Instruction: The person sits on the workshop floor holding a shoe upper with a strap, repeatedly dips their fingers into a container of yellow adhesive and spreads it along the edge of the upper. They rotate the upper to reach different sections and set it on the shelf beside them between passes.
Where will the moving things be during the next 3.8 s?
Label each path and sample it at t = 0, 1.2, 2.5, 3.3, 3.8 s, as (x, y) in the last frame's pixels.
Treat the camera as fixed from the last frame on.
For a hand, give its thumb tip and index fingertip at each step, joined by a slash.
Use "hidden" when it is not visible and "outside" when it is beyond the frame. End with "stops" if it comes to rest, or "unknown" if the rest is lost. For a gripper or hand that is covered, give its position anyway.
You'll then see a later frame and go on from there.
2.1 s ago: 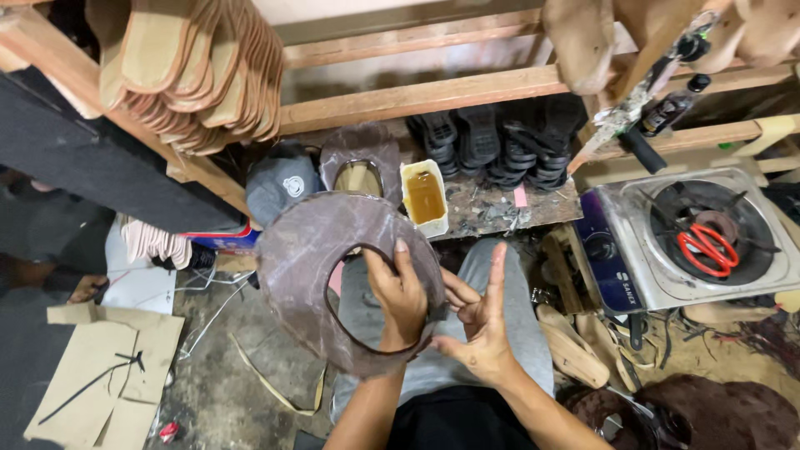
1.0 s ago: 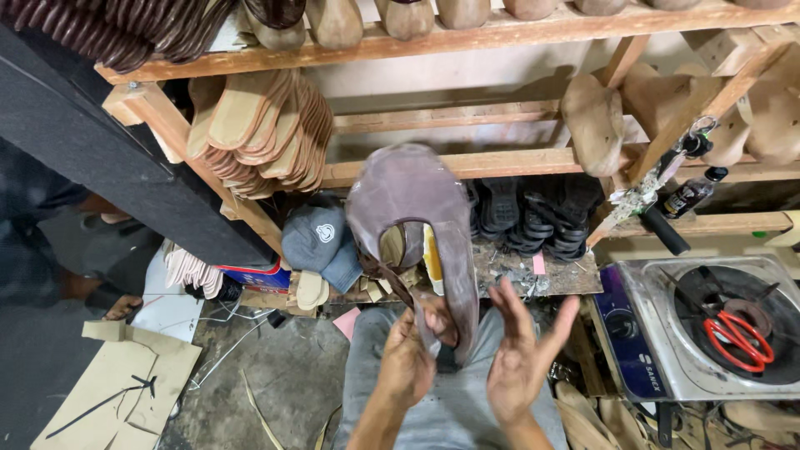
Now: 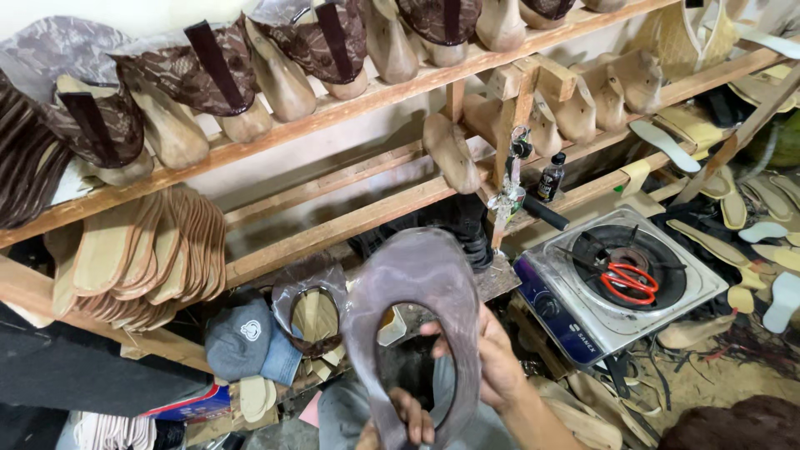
brown patterned shoe upper: (412, 325) (311, 322) (377, 281) (403, 240) (346, 256)
left hand: (362, 417)/(404, 386) (354, 381)/(360, 365) (288, 397)/(307, 357) (362, 382)/(348, 347) (385, 342)/(395, 324)
right hand: (460, 319)/(448, 282) (419, 398)/(479, 314) (455, 339)/(506, 272) (459, 307)/(530, 255) (410, 350)/(478, 287)

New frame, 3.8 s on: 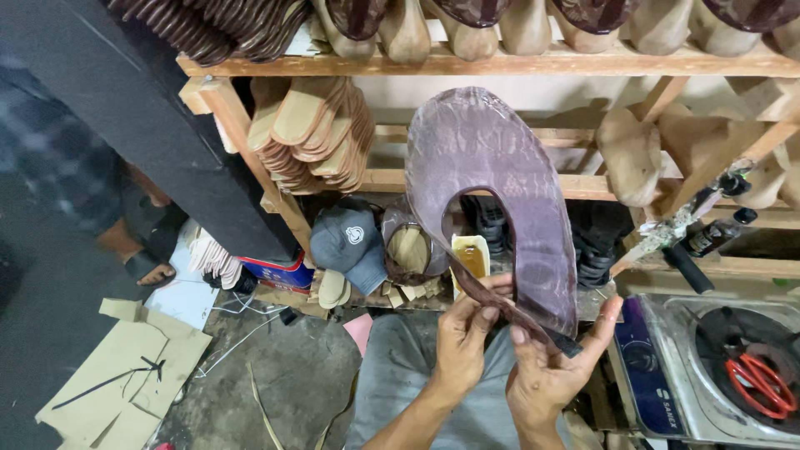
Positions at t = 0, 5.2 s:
left hand: (498, 309)/(510, 298) (184, 52)/outside
right hand: (518, 328)/(616, 306) (591, 365)/(652, 342)

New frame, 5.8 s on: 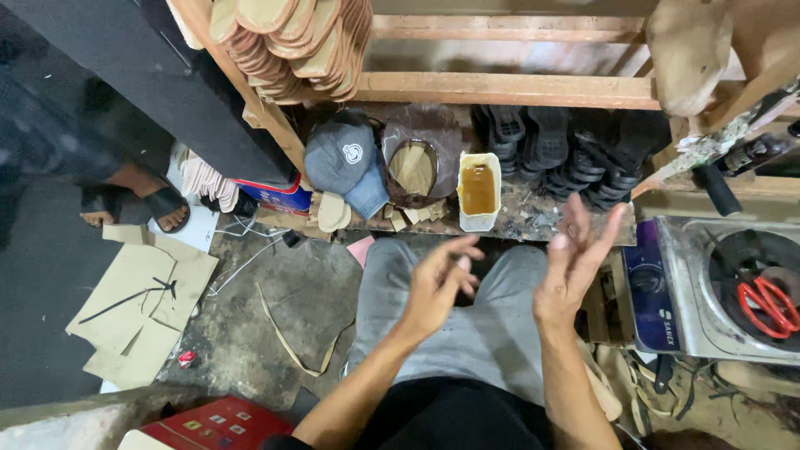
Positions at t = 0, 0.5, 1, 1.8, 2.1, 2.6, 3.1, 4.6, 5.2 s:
brown patterned shoe upper: (420, 156) (401, 165) (505, 249) (510, 250) (514, 297) (363, 250) (376, 233) (406, 294) (399, 339)
left hand: (463, 263)/(470, 239) (388, 192)/(382, 184) (416, 318)/(423, 305) (464, 259)/(506, 276) (501, 365)/(535, 337) (447, 281)/(450, 263) (429, 258)/(428, 238) (435, 249)/(434, 228) (426, 255)/(426, 234)
right hand: (561, 233)/(620, 207) (533, 267)/(588, 233) (580, 229)/(615, 191) (564, 219)/(622, 119) (536, 220)/(581, 122) (471, 209)/(485, 175) (471, 212)/(489, 201) (493, 289)/(469, 249) (461, 216)/(482, 189)

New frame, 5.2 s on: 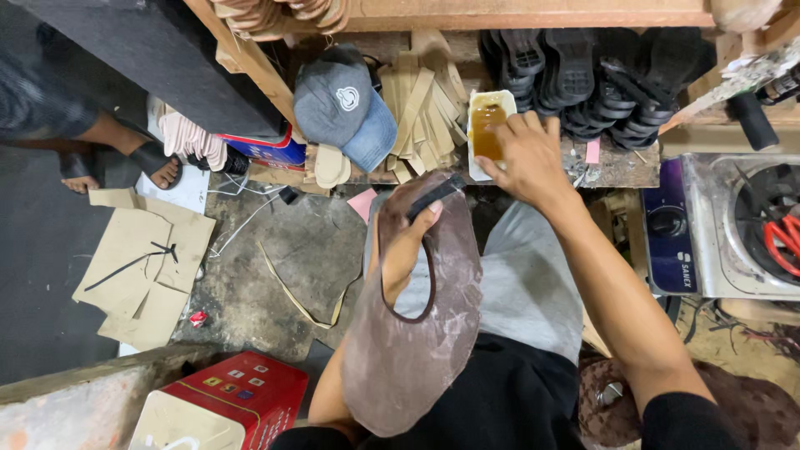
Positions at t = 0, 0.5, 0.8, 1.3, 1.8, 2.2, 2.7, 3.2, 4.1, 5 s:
brown patterned shoe upper: (415, 300) (424, 287) (445, 285) (438, 288) (451, 277) (435, 268) (413, 256) (408, 259) (424, 264) (415, 252)
left hand: (437, 207)/(436, 184) (421, 210)/(427, 193) (447, 205)/(450, 190) (431, 206)/(433, 192) (441, 192)/(447, 168) (418, 189)/(392, 151) (431, 229)/(421, 191) (438, 230)/(433, 187) (461, 237)/(453, 185) (430, 231)/(445, 229)
right hand: (472, 162)/(494, 129) (504, 174)/(500, 169) (564, 210)/(479, 194) (542, 240)/(476, 203) (527, 247)/(487, 198) (467, 260)/(496, 174) (477, 149)/(491, 123) (501, 166)/(497, 171) (559, 217)/(487, 195) (466, 231)/(493, 148)

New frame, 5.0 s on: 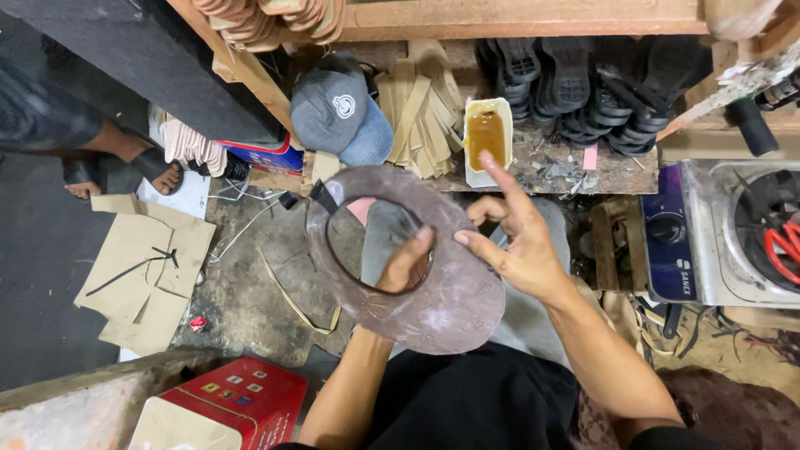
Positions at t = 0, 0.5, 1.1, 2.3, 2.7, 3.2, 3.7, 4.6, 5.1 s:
brown patterned shoe upper: hidden hidden hidden hidden (222, 209) (222, 209) (222, 209) (222, 209) (199, 200)
brown patterned shoe upper: (410, 260) (386, 246) (407, 248) (377, 250) (368, 246) (400, 251) (414, 267) (551, 268) (552, 255)
left hand: (426, 239)/(441, 237) (412, 224)/(419, 236) (441, 230)/(451, 224) (410, 216)/(424, 217) (397, 212)/(407, 211) (442, 230)/(459, 219) (444, 239)/(457, 222) (246, 238)/(242, 228) (218, 201)/(187, 199)
right hand: (460, 240)/(487, 157) (452, 169)/(486, 147) (541, 208)/(452, 199) (537, 241)/(466, 207) (527, 245)/(464, 207) (467, 225)/(475, 154) (472, 223)/(488, 149) (619, 223)/(632, 211) unknown

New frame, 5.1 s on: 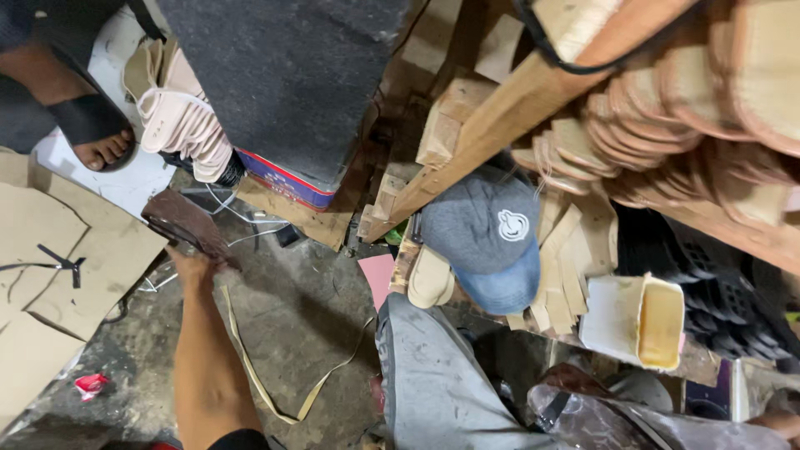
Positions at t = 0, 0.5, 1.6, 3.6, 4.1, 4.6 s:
brown patterned shoe upper: (188, 228) (252, 257) (624, 351) hidden hidden hidden
brown patterned shoe upper: (637, 444) (622, 419) outside outside outside outside
left hand: (215, 235)/(157, 212) (238, 242)/(239, 240) (577, 317)/(607, 311) unknown

